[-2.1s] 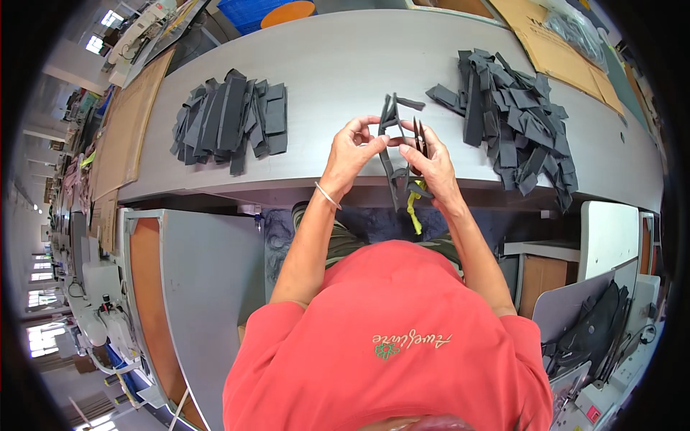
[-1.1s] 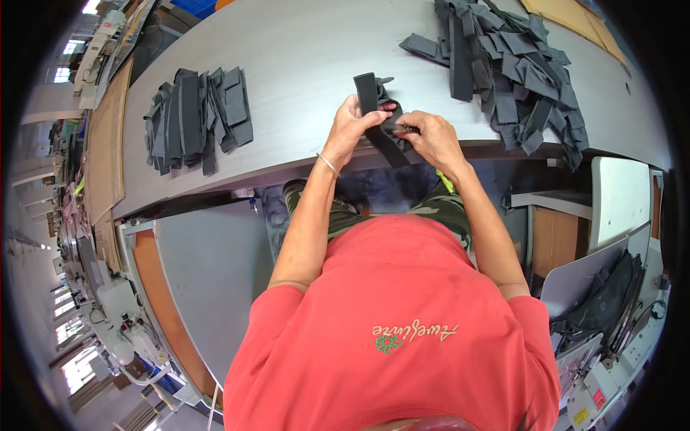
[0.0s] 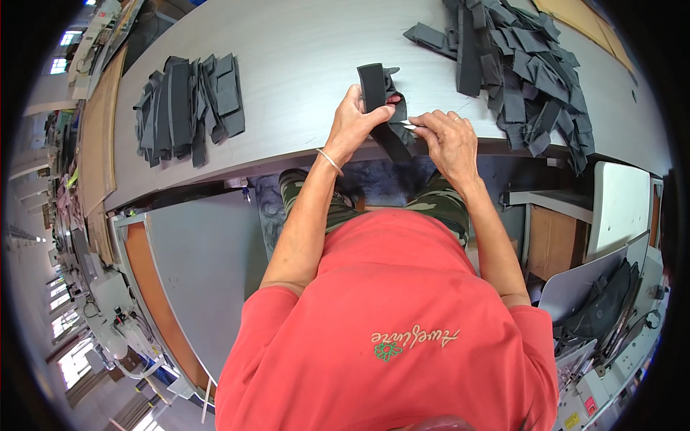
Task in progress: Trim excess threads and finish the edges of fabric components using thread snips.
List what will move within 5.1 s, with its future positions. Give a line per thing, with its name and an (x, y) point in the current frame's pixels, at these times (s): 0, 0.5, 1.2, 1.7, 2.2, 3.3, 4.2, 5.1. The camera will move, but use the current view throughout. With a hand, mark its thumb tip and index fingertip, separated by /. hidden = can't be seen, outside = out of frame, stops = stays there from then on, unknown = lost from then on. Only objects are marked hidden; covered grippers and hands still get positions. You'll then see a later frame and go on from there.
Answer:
thread snips with yellow cord: (415, 125) (408, 122) (399, 122) (429, 105) (422, 105) (501, 105) (466, 86) (438, 107)
dark grey fabric strap: (382, 112) (377, 113) (373, 110) (360, 107) (305, 86) (209, 87) stops
dark grey fabric strap: hidden hidden hidden hidden hidden (481, 67) (399, 75) (353, 86)
left hand: (389, 108)/(381, 90) (383, 113)/(378, 90) (381, 114)/(378, 92) (351, 106)/(348, 79) (309, 81)/(294, 62) (487, 61)/(468, 41) (395, 65)/(386, 50) (316, 56)/(356, 68)
right hand: (419, 129)/(417, 121) (413, 126)/(411, 120) (397, 126)/(396, 124) (429, 108)/(423, 97) (423, 109)/(422, 99) (503, 107)/(499, 95) (469, 87)/(462, 76) (426, 112)/(419, 92)

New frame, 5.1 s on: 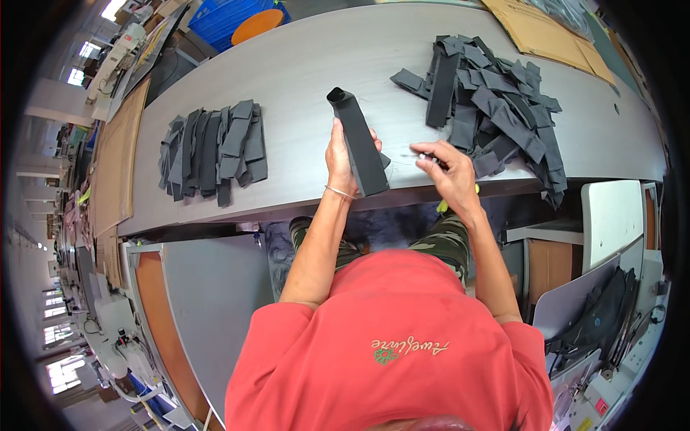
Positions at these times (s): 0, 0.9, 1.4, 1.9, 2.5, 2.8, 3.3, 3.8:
thread snips with yellow cord: (430, 159) (385, 160) (423, 111) (395, 160) (400, 163) (388, 162) (451, 125) (402, 160)
dark grey fabric strap: (360, 143) (346, 140) (385, 182) (360, 192) (361, 197) (374, 207) (376, 132) (331, 140)
left hand: (330, 117)/(363, 128) (319, 118)/(349, 125) (381, 156)/(404, 171) (338, 138)/(364, 131) (334, 140)/(369, 135) (345, 144)/(390, 168) (309, 156)/(347, 145) (355, 164)/(354, 131)
right hand: (420, 164)/(414, 148) (393, 161)/(381, 152) (398, 121)/(399, 119) (393, 163)/(389, 145) (390, 171)/(390, 151) (385, 171)/(380, 155) (431, 125)/(432, 124) (388, 161)/(389, 163)

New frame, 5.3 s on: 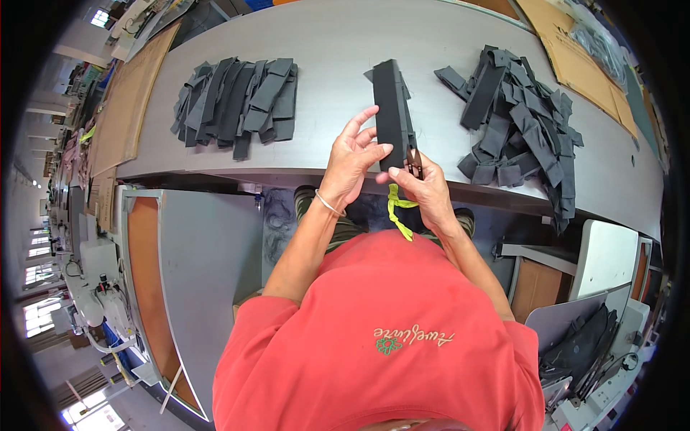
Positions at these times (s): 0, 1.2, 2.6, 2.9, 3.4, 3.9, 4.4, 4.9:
thread snips with yellow cord: (415, 164) (416, 147) (414, 125) (417, 117) (421, 120) (421, 163) (419, 161) (432, 146)
dark grey fabric strap: (391, 114) (385, 125) (401, 151) (412, 155) (408, 156) (368, 125) (370, 130) (392, 146)
left hand: (390, 149)/(377, 110) (383, 150)/(375, 117) (391, 181)/(389, 136) (402, 206)/(399, 139) (395, 201)/(423, 161) (384, 166)/(379, 128) (385, 161)/(381, 131) (387, 162)/(382, 133)
right hand: (391, 168)/(392, 163) (419, 151)/(414, 141) (419, 125)/(417, 119) (422, 122)/(416, 115) (420, 123)/(416, 113) (423, 165)/(415, 152) (408, 177)/(408, 153) (413, 145)/(415, 145)

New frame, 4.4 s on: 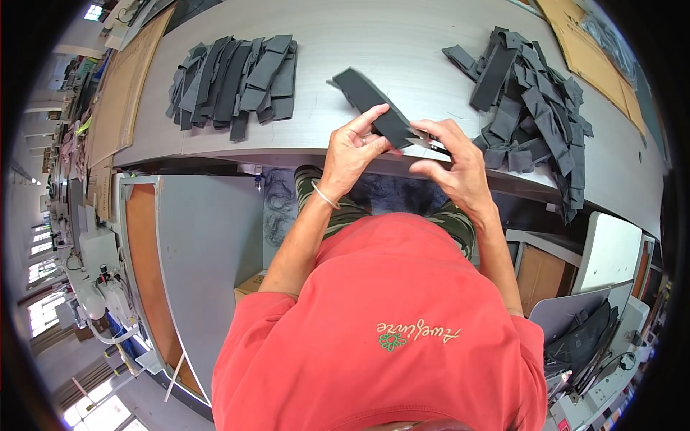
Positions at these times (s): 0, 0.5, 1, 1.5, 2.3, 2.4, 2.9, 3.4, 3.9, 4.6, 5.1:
thread snips with yellow cord: (427, 141) (440, 126) (462, 109) (433, 136) (410, 124) (409, 125) (458, 105) (460, 108) (398, 164) (415, 162) (425, 134)
dark grey fabric strap: (374, 108) (398, 125) (412, 127) (394, 113) (405, 115) (401, 118) (395, 121) (396, 122) (381, 119) (390, 112) (399, 124)
left hand: (390, 141)/(386, 109) (392, 142)/(387, 111) (402, 144)/(399, 129) (390, 128)/(380, 107) (396, 136)/(389, 116) (397, 137)/(391, 117) (391, 138)/(388, 118) (391, 134)/(391, 116) (373, 135)/(368, 129) (386, 132)/(377, 113) (406, 147)/(409, 134)
right hand: (415, 158)/(415, 133) (421, 125)/(423, 124) (438, 106)/(436, 114) (427, 138)/(428, 126) (415, 129)/(416, 122) (414, 130)/(414, 123) (458, 107)/(460, 98) (460, 111)/(460, 103) (409, 164)/(390, 143) (411, 163)/(403, 147) (408, 133)/(408, 130)

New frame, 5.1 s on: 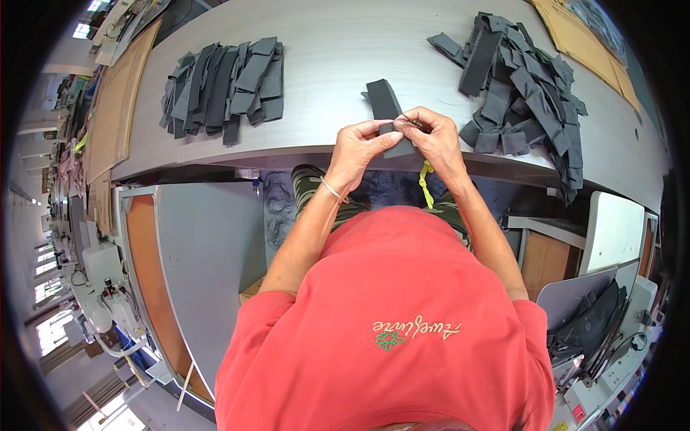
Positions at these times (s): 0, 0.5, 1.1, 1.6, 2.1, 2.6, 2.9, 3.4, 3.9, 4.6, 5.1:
thread snips with yellow cord: (415, 124) (406, 139) (417, 136) (428, 133) (436, 98) (415, 109) (408, 110) (421, 116) (418, 116) (413, 116) (409, 126)
dark grey fabric strap: (388, 115) (364, 102) (362, 103) (368, 111) (389, 141) (382, 166) (384, 169) (376, 166) stops
left hand: (396, 138)/(399, 125) (382, 121)/(377, 108) (377, 123)/(373, 109) (374, 117)/(374, 107) (400, 111)/(403, 89) (394, 119)/(400, 114) (396, 123)/(402, 118) (383, 116)/(388, 114) (382, 117)/(387, 113) stops
right hand: (397, 124)/(398, 121) (406, 145)/(406, 135) (417, 140)/(413, 134) (415, 137)/(418, 125) (416, 101)/(415, 108) (421, 112)/(416, 99) (418, 112)/(413, 103) (427, 122)/(422, 109) (420, 122)/(415, 110) (418, 120)/(415, 110) (399, 136)/(400, 115)

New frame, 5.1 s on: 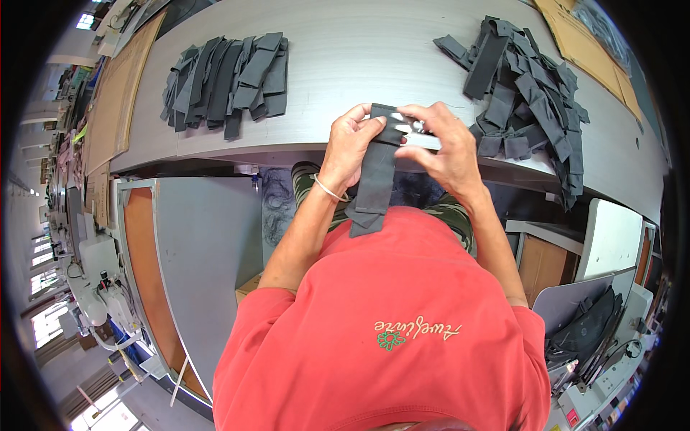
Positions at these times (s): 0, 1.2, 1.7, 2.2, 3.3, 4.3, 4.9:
thread snips with yellow cord: (415, 126) (397, 138) (388, 137) (389, 139) (396, 143) (432, 121) (420, 125)
dark grey fabric strap: (376, 169) (373, 162) (376, 165) (378, 170) (378, 169) (390, 169) (365, 136)
left hand: (382, 117)/(388, 113) (367, 109)/(361, 121) (373, 113)/(362, 126) (379, 118)/(371, 127) (377, 117)/(374, 125) (387, 135)/(403, 139) (389, 158)/(391, 117)
right hand: (404, 136)/(406, 115) (398, 143)/(396, 132) (389, 143)/(389, 133) (394, 142)/(390, 132) (395, 150)/(393, 135) (411, 120)/(412, 118) (392, 141)/(391, 119)

